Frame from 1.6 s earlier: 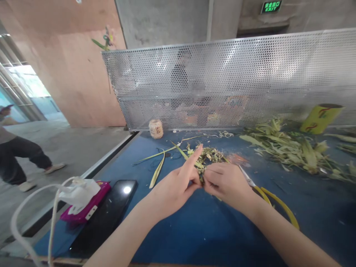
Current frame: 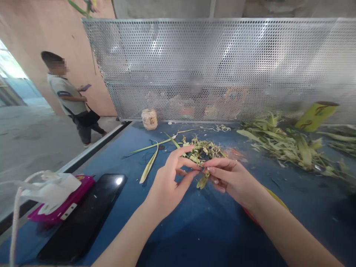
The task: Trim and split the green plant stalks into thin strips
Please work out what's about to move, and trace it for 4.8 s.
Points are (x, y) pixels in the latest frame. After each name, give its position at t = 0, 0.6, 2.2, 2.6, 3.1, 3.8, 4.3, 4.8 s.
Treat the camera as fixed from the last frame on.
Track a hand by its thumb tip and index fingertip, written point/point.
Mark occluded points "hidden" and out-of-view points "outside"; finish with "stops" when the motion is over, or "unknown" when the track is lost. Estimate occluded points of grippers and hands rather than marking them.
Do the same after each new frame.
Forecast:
split green plant stalk: (204, 179) (211, 174) (234, 203) (222, 194) (218, 190) (212, 186) (212, 184) (214, 170)
left hand: (194, 171)/(192, 148) (204, 161)/(210, 140) (219, 190)/(236, 181) (215, 183)/(232, 160) (217, 181)/(187, 142) (211, 168)/(174, 149) (212, 169)/(177, 146) (211, 161)/(173, 138)
right hand: (208, 168)/(204, 165) (216, 161)/(206, 147) (221, 197)/(222, 185) (219, 190)/(221, 188) (216, 178)/(217, 177) (215, 169)/(214, 168) (214, 171)/(212, 168) (212, 162)/(212, 160)

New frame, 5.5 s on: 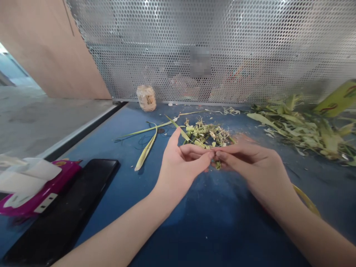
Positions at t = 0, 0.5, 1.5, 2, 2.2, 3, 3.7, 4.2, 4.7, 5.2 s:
split green plant stalk: (217, 162) (222, 164) (222, 163) (223, 162) (224, 162) (217, 158) (220, 158) (218, 169) (213, 143) (216, 144)
left hand: (216, 154)/(178, 128) (215, 164)/(229, 158) (231, 170)/(211, 129) (216, 155)/(203, 126) (220, 160)/(199, 125) (213, 158)/(197, 128) (211, 158)/(211, 149) (218, 158)/(209, 153) (215, 160)/(200, 137) (217, 156)/(199, 135)
right hand: (218, 154)/(216, 151) (223, 155)/(223, 150) (229, 162)/(228, 161) (233, 158)/(222, 155) (229, 156)/(222, 148) (229, 149)/(226, 137) (230, 159)/(220, 145) (226, 170)/(214, 154) (216, 151)/(215, 152) (214, 157)/(215, 157)

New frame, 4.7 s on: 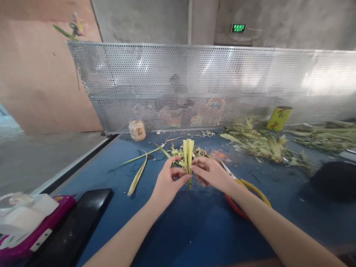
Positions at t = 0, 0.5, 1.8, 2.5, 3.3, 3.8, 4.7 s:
split green plant stalk: (189, 162) (190, 162) (186, 163) (183, 164) (185, 170) (185, 173) (185, 170)
left hand: (191, 174)/(181, 159) (191, 171)/(180, 157) (188, 167)/(180, 158) (186, 168)/(180, 159) (192, 177)/(186, 162) (187, 177)/(186, 163) (190, 180)/(185, 164)
right hand: (191, 167)/(192, 168) (190, 172)/(191, 172) (193, 167)/(190, 163) (184, 167)/(185, 170) (185, 168)/(189, 175) (183, 172)/(190, 176) (187, 167)/(189, 170)

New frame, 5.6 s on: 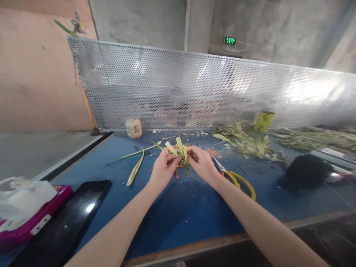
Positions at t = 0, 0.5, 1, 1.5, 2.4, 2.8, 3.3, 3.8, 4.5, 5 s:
split green plant stalk: (184, 156) (184, 157) (182, 158) (179, 159) (181, 154) (191, 155) (201, 168) (191, 159) (185, 158) (184, 157)
left hand: (183, 158)/(177, 148) (182, 157)/(177, 146) (180, 162)/(175, 148) (178, 162)/(169, 146) (184, 156)/(183, 154) (195, 157)/(185, 153) (208, 168)/(198, 160) (192, 152)/(184, 155) (190, 157)/(179, 153) (189, 157)/(181, 155)
right hand: (187, 156)/(183, 157) (186, 155)/(188, 157) (188, 159)/(180, 141) (184, 161)/(178, 156) (187, 157)/(183, 158) (198, 151)/(198, 154) (209, 163)/(211, 168) (199, 147)/(200, 152) (189, 149)/(193, 149) (186, 154)/(185, 158)

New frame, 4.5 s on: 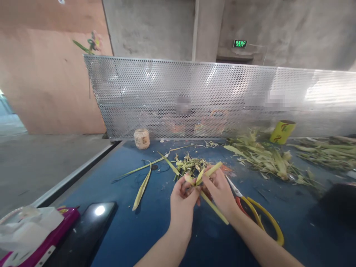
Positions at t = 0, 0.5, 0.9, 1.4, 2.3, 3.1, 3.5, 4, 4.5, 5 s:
left hand: (203, 185)/(190, 176) (202, 185)/(193, 179) (198, 183)/(188, 175) (204, 186)/(200, 182) (202, 185)/(195, 180) (206, 185)/(193, 174) (210, 191)/(202, 178) (208, 186)/(201, 183) stops
right hand: (202, 174)/(206, 173) (198, 179)/(197, 183) (197, 184)/(191, 182) (202, 181)/(197, 184) (201, 182)/(195, 181) (207, 173)/(205, 178) (204, 175)/(203, 177) (209, 180)/(208, 161) (214, 178)/(218, 158) (215, 177)/(227, 171)

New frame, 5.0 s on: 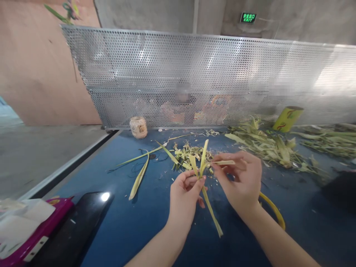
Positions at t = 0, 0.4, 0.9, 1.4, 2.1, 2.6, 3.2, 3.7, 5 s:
split green plant stalk: (201, 177) (195, 171) (200, 174) (198, 174) (205, 177) (192, 172) (195, 172) (194, 169) (190, 169)
left hand: (207, 176)/(198, 174) (199, 169)/(192, 168) (205, 172)/(194, 167) (201, 169)/(200, 172) (204, 175)/(191, 156) (188, 166)/(174, 162) (196, 171)/(180, 160) (193, 167)/(177, 160) (192, 164)/(182, 162)
right hand: (216, 166)/(231, 160) (220, 156)/(230, 149) (220, 158)/(224, 152) (218, 162)/(221, 153) (217, 163)/(219, 158) (221, 160)/(221, 159) (194, 174)/(195, 176) (198, 167)/(197, 178) (196, 171)/(192, 180)

